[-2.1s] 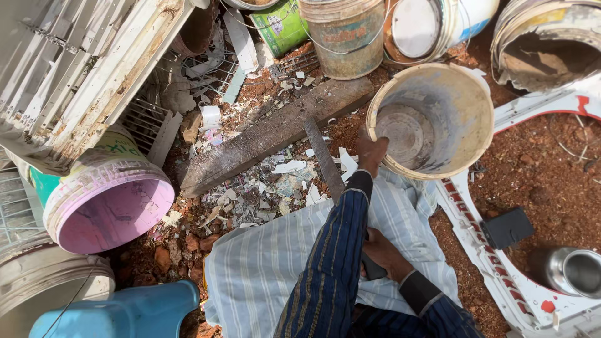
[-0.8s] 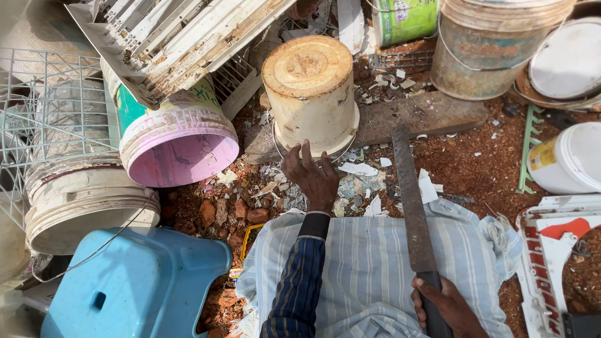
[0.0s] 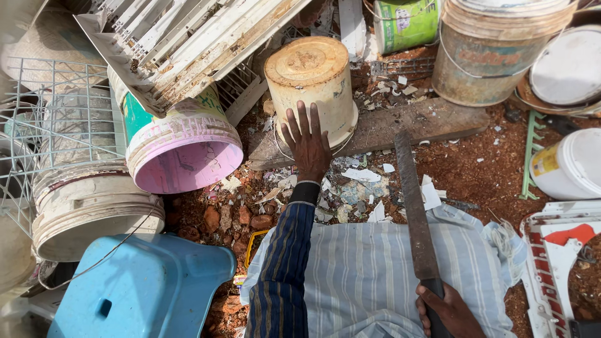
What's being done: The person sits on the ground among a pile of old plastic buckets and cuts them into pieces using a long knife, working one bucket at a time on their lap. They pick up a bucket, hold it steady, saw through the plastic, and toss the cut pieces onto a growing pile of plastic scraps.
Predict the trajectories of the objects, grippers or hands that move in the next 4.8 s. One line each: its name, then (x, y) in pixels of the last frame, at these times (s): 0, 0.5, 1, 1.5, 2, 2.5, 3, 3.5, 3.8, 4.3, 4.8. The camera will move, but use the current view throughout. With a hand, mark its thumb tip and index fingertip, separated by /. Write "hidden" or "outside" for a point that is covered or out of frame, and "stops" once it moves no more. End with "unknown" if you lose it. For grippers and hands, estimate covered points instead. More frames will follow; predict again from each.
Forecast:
cream plastic bucket with wire handle: (311, 92) (311, 93) (310, 93) (310, 94) (310, 94) (310, 94) (309, 94) (316, 125) (325, 165) (317, 123) (303, 95)
long knife with black handle: (420, 235) (414, 227) (395, 216) (395, 199) (401, 180) (390, 224) (407, 225) (411, 229) (402, 225) (407, 217) (397, 222)
left hand: (325, 134)/(314, 107) (324, 115)/(320, 91) (321, 111)/(318, 90) (321, 113)/(319, 91) (322, 114)/(320, 93) (322, 116)/(320, 95) (306, 114)/(307, 88) (377, 105)/(370, 88) (339, 192)/(338, 133) (295, 107)/(270, 90) (294, 115)/(282, 93)
right hand: (417, 285)/(421, 292) (419, 287)/(424, 301) (412, 274)/(416, 286) (414, 265)/(423, 269) (414, 264)/(422, 268) (405, 264)/(398, 281) (414, 281)/(408, 288) (416, 274)/(411, 285) (403, 273)/(403, 279) (405, 276)/(406, 280) (401, 281)/(402, 284)

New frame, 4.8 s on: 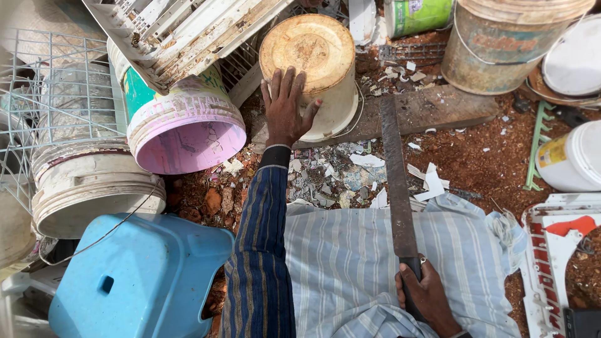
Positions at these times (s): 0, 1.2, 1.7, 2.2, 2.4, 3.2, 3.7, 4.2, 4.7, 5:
cream plastic bucket with wire handle: (311, 76) (300, 72) (300, 73) (299, 74) (300, 74) (300, 80) (296, 77) (300, 75) (312, 95) (322, 125)
long knife with black handle: (401, 208) (376, 222) (382, 189) (406, 157) (378, 212) (380, 192) (388, 213) (381, 207) stops
left hand: (301, 97)/(289, 73) (287, 82)/(292, 59) (286, 82)/(292, 59) (286, 86)/(292, 61) (285, 86)/(292, 62) (285, 94)/(293, 64) (306, 96)/(290, 69) (311, 104)/(290, 75) (307, 112)/(292, 76) (290, 135)/(276, 107)
right hand: (402, 266)/(403, 269) (398, 268)/(399, 278) (406, 261)/(415, 259) (408, 262)/(413, 265) (398, 267)/(406, 269) (392, 266)/(396, 271) (395, 248)/(408, 243) (344, 119)/(343, 121) (343, 146)/(346, 146) (371, 156)/(368, 157)

